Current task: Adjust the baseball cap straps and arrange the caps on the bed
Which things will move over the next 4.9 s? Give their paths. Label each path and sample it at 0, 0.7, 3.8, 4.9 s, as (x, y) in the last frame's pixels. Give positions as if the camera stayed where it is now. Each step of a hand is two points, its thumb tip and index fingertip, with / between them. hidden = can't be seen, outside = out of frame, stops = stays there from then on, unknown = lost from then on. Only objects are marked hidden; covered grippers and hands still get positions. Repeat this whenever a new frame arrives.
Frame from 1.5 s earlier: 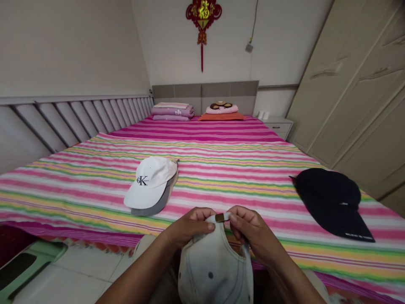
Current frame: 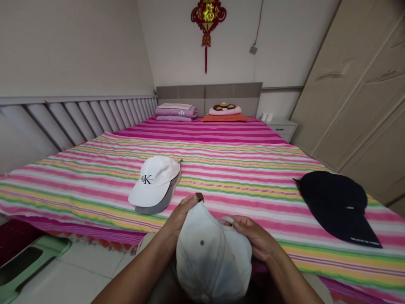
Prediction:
pale blue polo baseball cap: (213, 253) (197, 233) (152, 178) (152, 178)
dark navy baseball cap: (337, 204) (337, 204) (229, 251) (220, 269)
left hand: (198, 198)/(198, 202) (172, 223)/(179, 217) (208, 233)/(218, 213) (218, 233)/(217, 232)
right hand: (233, 223)/(225, 222) (217, 190)/(217, 189) unknown

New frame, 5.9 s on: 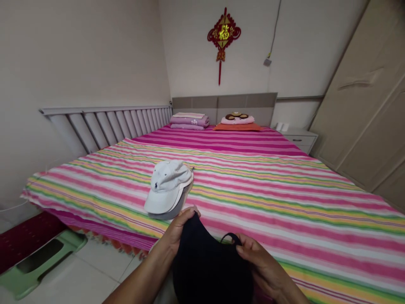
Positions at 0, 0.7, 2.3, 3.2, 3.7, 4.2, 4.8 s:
white CK baseball cap: (181, 189) (181, 189) (181, 189) (181, 189) (181, 189) (181, 189) (190, 180)
pale blue polo baseball cap: (167, 183) (167, 183) (167, 183) (167, 183) (167, 183) (167, 183) (188, 173)
dark navy baseball cap: (212, 266) (216, 263) (165, 175) (166, 178) stops
left hand: (194, 209)/(194, 215) (189, 231)/(197, 224) (156, 157)/(160, 160) (156, 187)/(160, 184) (158, 186)/(163, 183) unknown
right hand: (238, 247)/(234, 244) (243, 229)/(240, 221) (231, 230)/(227, 233) (230, 230)/(226, 235) stops

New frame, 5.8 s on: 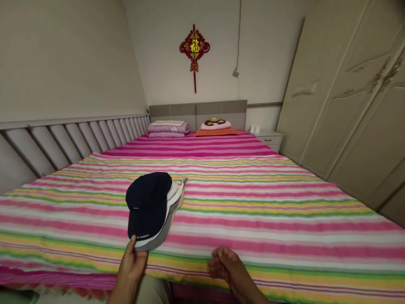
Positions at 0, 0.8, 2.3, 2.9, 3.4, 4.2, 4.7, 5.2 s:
white CK baseball cap: (175, 198) (160, 213) stops
dark navy baseball cap: (149, 202) (146, 204) (146, 204) (146, 204) (146, 204) (146, 205) (144, 199) (174, 201)
left hand: (138, 238)/(137, 227) (156, 254)/(152, 248) (192, 223)/(195, 254) (191, 224)/(194, 255) (152, 242)/(150, 244) (133, 246)/(131, 247) (135, 228)/(132, 224) (160, 251)/(154, 231)
right hand: (219, 248)/(216, 255) (217, 258)/(216, 266) (258, 222)/(249, 242) (246, 226)/(241, 245) (223, 269)/(227, 268) (215, 286)/(219, 296) unknown

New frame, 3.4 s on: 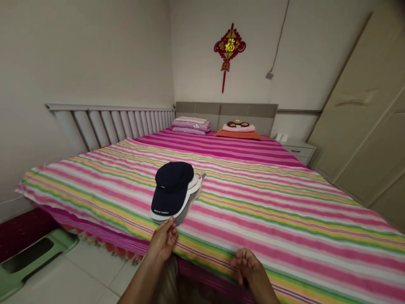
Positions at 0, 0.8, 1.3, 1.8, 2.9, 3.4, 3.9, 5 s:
dark navy baseball cap: (172, 187) (172, 186) (172, 182) (197, 189) (235, 240) (235, 250) (230, 256) (231, 263)
left hand: (174, 218)/(173, 219) (159, 218)/(158, 217) (162, 203)/(161, 199) (182, 226)/(177, 209) (213, 276)/(216, 258) (204, 230)/(212, 222) (204, 229)/(206, 214) (202, 238)/(209, 219)
right hand: (236, 256)/(239, 258) (225, 269)/(227, 280) unknown

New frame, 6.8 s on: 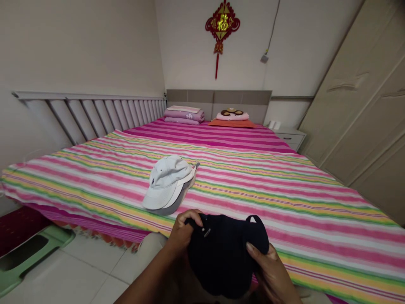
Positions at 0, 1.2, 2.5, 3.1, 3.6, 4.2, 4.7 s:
left hand: (202, 222)/(200, 226) (201, 214)/(203, 209) (199, 211)/(200, 212) (206, 226)/(215, 210) (214, 221)/(216, 207) (212, 222)/(213, 208) (211, 220)/(210, 206)
right hand: (247, 243)/(243, 233) (239, 244)/(236, 239) (238, 240)/(236, 239) (249, 231)/(243, 227) (252, 232)/(246, 230) (253, 233)/(248, 231) (250, 234)/(244, 231)

